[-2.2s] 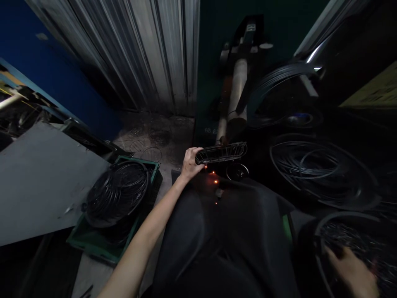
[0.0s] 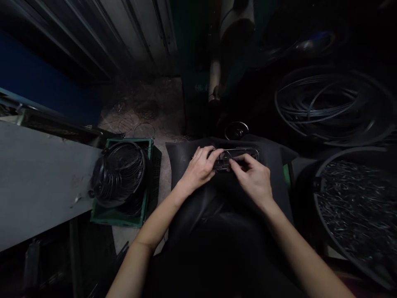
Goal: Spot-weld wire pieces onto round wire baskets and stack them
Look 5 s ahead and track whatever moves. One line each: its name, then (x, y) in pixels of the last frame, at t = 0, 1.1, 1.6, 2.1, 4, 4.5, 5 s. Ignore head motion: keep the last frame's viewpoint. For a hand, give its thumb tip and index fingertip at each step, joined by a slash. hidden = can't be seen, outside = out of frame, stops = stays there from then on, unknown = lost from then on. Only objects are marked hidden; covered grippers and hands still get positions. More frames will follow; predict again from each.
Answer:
round wire basket: (231, 160) (214, 112) (215, 106) (214, 103) hidden (217, 128) (218, 126)
small bent wire piece: (228, 161) (219, 118) (219, 113) (218, 110) hidden hidden hidden
small bent wire piece: hidden hidden hidden hidden hidden (304, 168) (224, 130)
left hand: (211, 168)/(222, 150) (202, 129)/(210, 109) (204, 123)/(210, 105) (203, 119)/(210, 101) (215, 154)/(207, 132) (209, 140)/(207, 120) (211, 137)/(213, 118)
right hand: (231, 160)/(232, 163) (222, 120)/(221, 120) (220, 116)/(220, 115) (220, 113)/(220, 113) unknown

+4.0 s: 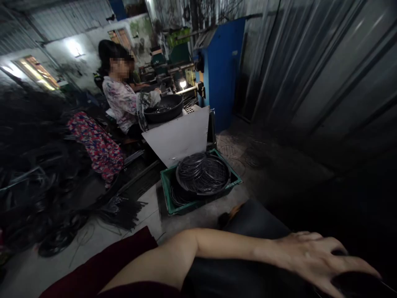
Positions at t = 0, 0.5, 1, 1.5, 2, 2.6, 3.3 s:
left hand: outside/(375, 272) (363, 280)/outside (370, 281)/outside (371, 269)/outside (386, 271)/outside (392, 265)/outside outside

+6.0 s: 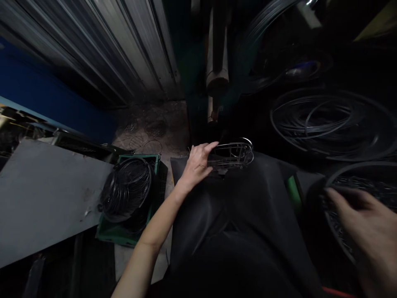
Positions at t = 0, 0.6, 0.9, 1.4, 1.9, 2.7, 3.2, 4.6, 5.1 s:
round wire basket: (226, 156) (214, 145) (212, 140) (213, 133) (213, 129) (213, 127) (211, 127) (210, 130) (221, 167)
small bent wire piece: (324, 192) (219, 149) (214, 141) (216, 135) (216, 132) (215, 131) (215, 131) hidden hidden
left hand: (208, 165)/(216, 144) (202, 153)/(211, 139) (201, 150)/(210, 135) (202, 145)/(209, 129) (203, 140)/(208, 127) (205, 137)/(208, 125) (204, 136)/(208, 124) (198, 141)/(192, 125) (216, 172)/(220, 152)
right hand: (310, 185)/(315, 185) (219, 148)/(222, 151) (216, 141)/(217, 143) (216, 136)/(217, 138) (216, 134)/(217, 135) (215, 132)/(217, 133) (215, 132)/(217, 132) (309, 166)/(317, 163) (332, 211)/(348, 220)

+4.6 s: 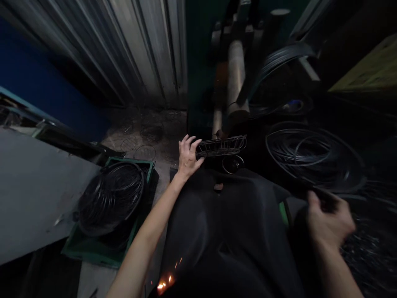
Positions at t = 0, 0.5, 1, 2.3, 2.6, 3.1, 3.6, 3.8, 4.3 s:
round wire basket: (217, 147) (225, 185) (227, 188) (220, 161) (222, 153) (222, 147) (222, 147) (222, 145) (219, 144)
small bent wire piece: hidden hidden hidden (224, 164) (224, 158) (224, 153) stops
left hand: (203, 156)/(200, 140) (219, 190)/(226, 171) (214, 198)/(217, 173) (214, 171)/(216, 155) (215, 163)/(216, 147) (215, 157)/(215, 142) (216, 157)/(216, 142) (215, 154)/(216, 139) (214, 153)/(216, 139)
right hand: (307, 195)/(313, 193) (321, 239)/(335, 250) unknown

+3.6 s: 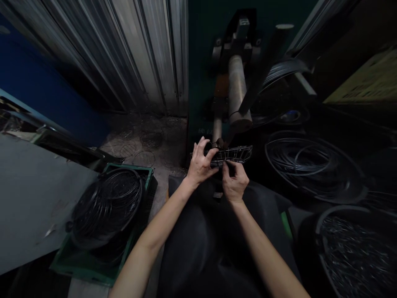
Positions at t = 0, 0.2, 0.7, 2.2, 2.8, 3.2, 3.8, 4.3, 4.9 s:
round wire basket: (223, 156) (223, 154) (220, 153) (217, 219) (209, 219) (210, 218) (213, 206) (198, 185) (202, 153)
left hand: (216, 165)/(217, 151) (216, 163)/(217, 148) (215, 162)/(217, 148) (186, 227)/(193, 238) (173, 238)/(183, 244) (175, 230)/(173, 215) (175, 212)/(170, 200) (151, 188)/(140, 178) (166, 126)/(158, 116)
right hand: (225, 164)/(225, 164) (225, 161)/(225, 161) (224, 162)/(224, 161) (261, 196)/(260, 194) (241, 197)/(239, 197) (241, 197)/(240, 198) (245, 195)/(246, 199) (229, 163)/(235, 166) (228, 142)/(234, 146)

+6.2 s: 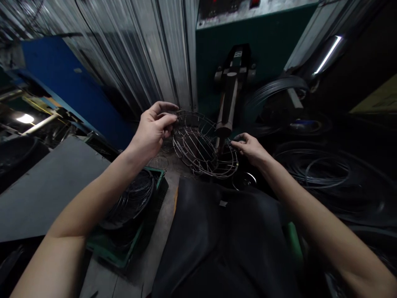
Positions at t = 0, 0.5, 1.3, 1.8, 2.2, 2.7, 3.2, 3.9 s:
round wire basket: (203, 145) (203, 141) (195, 153) (200, 152) (199, 152) (197, 152) stops
left hand: (178, 118)/(176, 108) (175, 118)/(167, 112) (158, 152)/(151, 154) (163, 150)/(156, 151) (164, 151)/(155, 153) (161, 150)/(153, 154) (160, 148)/(153, 154) (161, 146)/(152, 152)
right hand: (230, 142)/(235, 140) (229, 134)/(234, 132) (218, 133)/(226, 126) (233, 131)/(236, 130) (234, 156)/(236, 151) (230, 152)/(234, 150) stops

